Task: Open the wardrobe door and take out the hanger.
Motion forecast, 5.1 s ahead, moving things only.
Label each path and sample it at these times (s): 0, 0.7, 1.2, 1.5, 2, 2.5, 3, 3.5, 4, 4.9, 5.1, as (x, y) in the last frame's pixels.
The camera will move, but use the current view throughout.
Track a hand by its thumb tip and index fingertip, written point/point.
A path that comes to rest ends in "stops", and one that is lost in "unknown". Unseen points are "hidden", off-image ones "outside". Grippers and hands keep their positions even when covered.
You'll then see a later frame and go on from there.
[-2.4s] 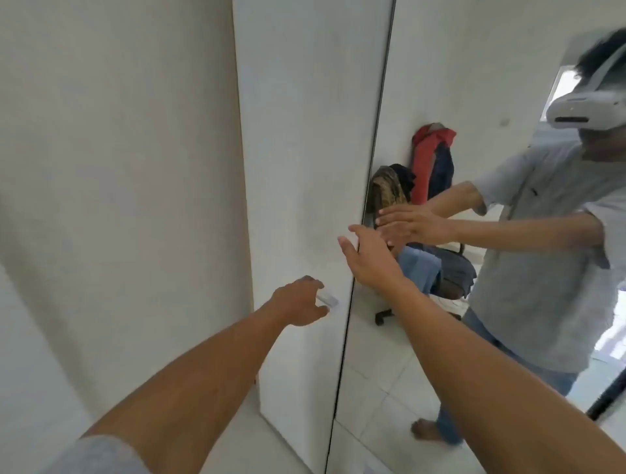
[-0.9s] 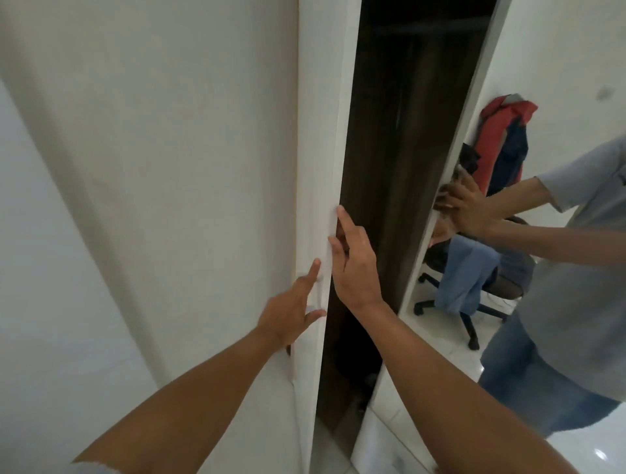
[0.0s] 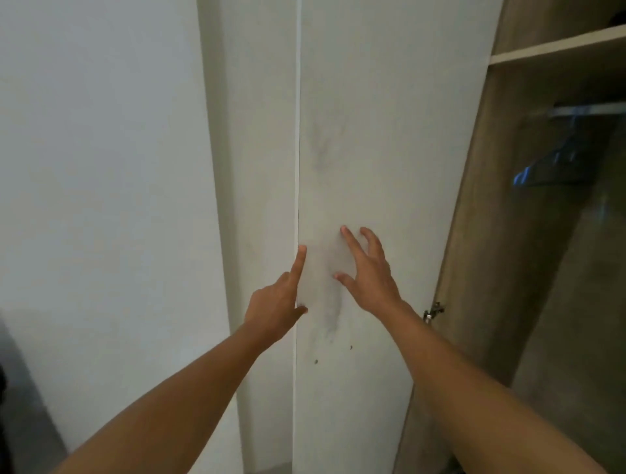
white wardrobe door: (377, 225) (374, 201) (432, 106) stops
teal wire hanger: (604, 191) (604, 191) (604, 191) (604, 191) (604, 191) (604, 191) (604, 191) (592, 167) (585, 156) (551, 152) (542, 156)
left hand: (312, 305)/(300, 247) (304, 255)/(292, 202) (402, 196)/(398, 151) (511, 171)/(516, 119) outside (580, 191)/(581, 179) (557, 204)/(589, 141) (549, 193)/(590, 139) (551, 179)/(579, 127) (521, 179)/(537, 121) (503, 189)/(518, 126)
right hand: (336, 272)/(346, 227) (343, 252)/(345, 214) (431, 195)/(443, 157) (550, 152)/(584, 103) outside (619, 175)/outside (567, 202)/outside (566, 205)/outside (564, 190)/(623, 140) (526, 188)/(576, 133) (511, 196)/(556, 133)

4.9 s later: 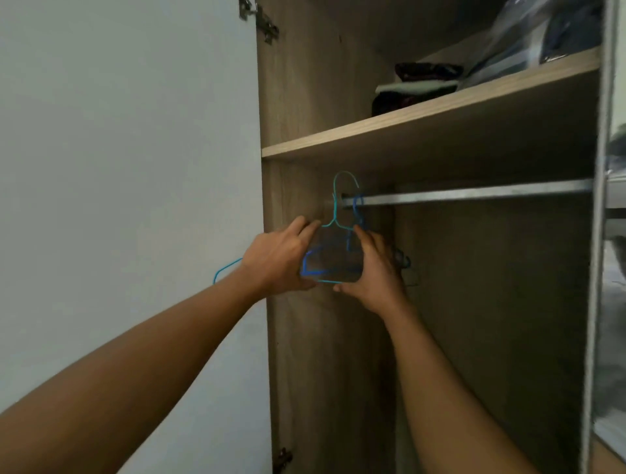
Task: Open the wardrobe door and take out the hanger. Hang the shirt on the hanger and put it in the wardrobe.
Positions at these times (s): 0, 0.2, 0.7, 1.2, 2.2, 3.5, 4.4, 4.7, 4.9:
teal wire hanger: (335, 252) (332, 269) outside hidden hidden hidden hidden hidden hidden
left hand: (320, 281)/(318, 216) (295, 305)/(292, 226) outside unknown
right hand: (331, 288)/(357, 226) (311, 307)/(335, 229) outside unknown

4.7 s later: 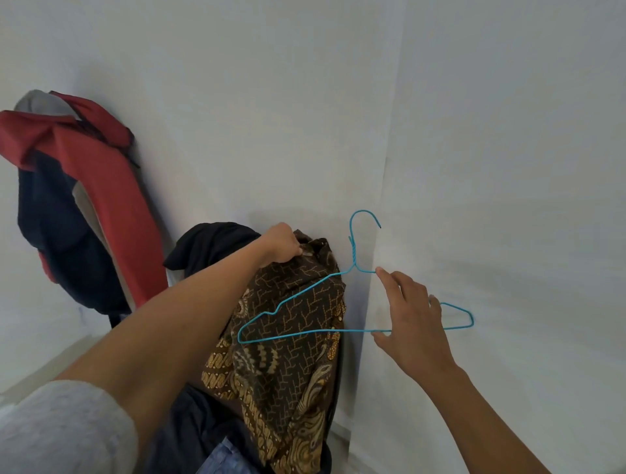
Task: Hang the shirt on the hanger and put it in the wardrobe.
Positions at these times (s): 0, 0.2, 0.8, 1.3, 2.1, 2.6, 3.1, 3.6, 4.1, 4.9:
teal wire hanger: (354, 298) (343, 289) (203, 242) outside hidden outside hidden hidden hidden hidden
brown batik shirt: (289, 347) (283, 340) (199, 404) outside hidden outside hidden hidden hidden hidden
left hand: (300, 250)/(294, 257) (288, 236)/(287, 242) (221, 253)/(191, 243) (13, 268)/(85, 228) (77, 318)/(117, 258) (62, 299)/(30, 293) outside outside outside unknown
right hand: (370, 334)/(382, 270) (359, 326)/(374, 258) (229, 335)/(249, 218) (38, 467)/outside unknown

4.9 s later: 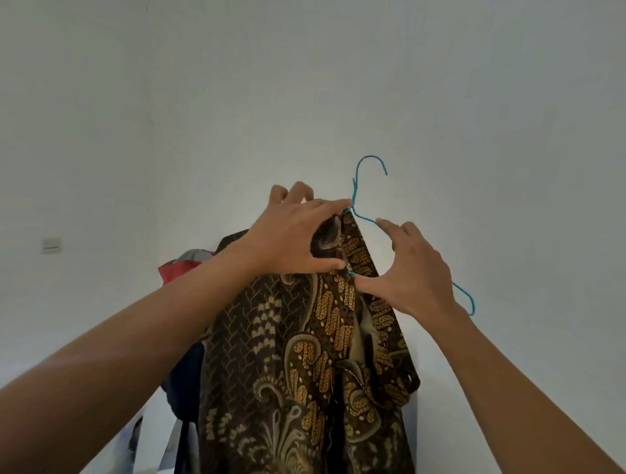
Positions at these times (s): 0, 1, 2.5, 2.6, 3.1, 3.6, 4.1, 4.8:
teal wire hanger: (354, 239) (301, 214) (310, 241) (312, 240) (326, 239) (319, 245) (320, 249) (390, 234)
brown batik shirt: (303, 362) (260, 362) (321, 372) (322, 374) (323, 371) (323, 371) (319, 372) (384, 375)
left hand: (345, 259)/(346, 200) (299, 250)/(291, 188) (300, 277)/(297, 213) (302, 275)/(298, 210) (303, 298)/(304, 227) (295, 219)/(295, 216) (289, 235)/(284, 231) (373, 270)/(363, 214)
right hand: (346, 276)/(376, 217) (357, 339)/(350, 330) (319, 274)/(319, 220) (319, 273)/(318, 216) (339, 270)/(340, 215) (324, 275)/(324, 209) (329, 278)/(332, 216) (398, 257)/(412, 192)

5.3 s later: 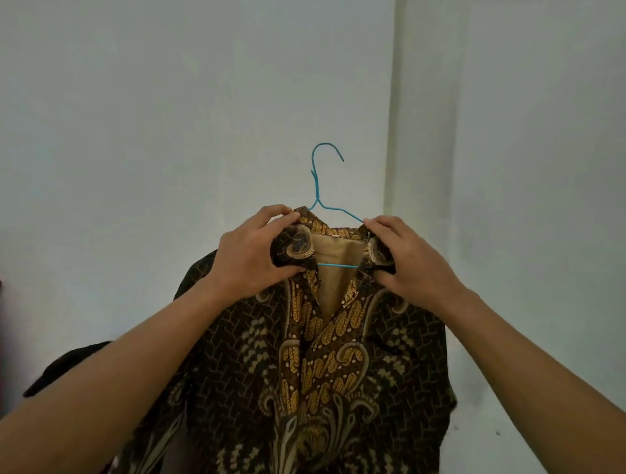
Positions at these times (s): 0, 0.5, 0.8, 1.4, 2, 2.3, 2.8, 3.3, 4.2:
teal wire hanger: (326, 233) (561, 253) outside outside outside outside outside outside outside
brown batik shirt: (318, 362) (553, 388) outside outside outside outside outside outside outside
left hand: (303, 268)/(296, 212) (514, 289)/(504, 231) (611, 301)/(608, 245) outside outside outside outside outside outside
right hand: (371, 274)/(366, 218) (585, 302)/(593, 234) outside outside outside outside outside outside outside

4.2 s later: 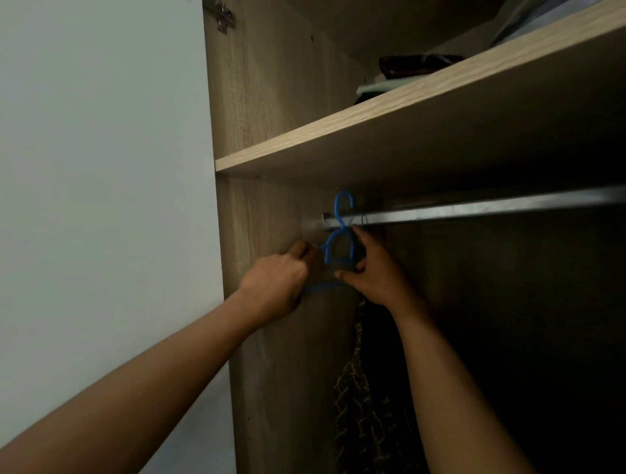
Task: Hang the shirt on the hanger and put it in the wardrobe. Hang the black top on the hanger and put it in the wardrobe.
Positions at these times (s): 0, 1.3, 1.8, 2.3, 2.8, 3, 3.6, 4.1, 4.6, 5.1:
left hand: (302, 284)/(319, 241) outside unknown
right hand: (334, 276)/(350, 227) outside/(3, 275) unknown

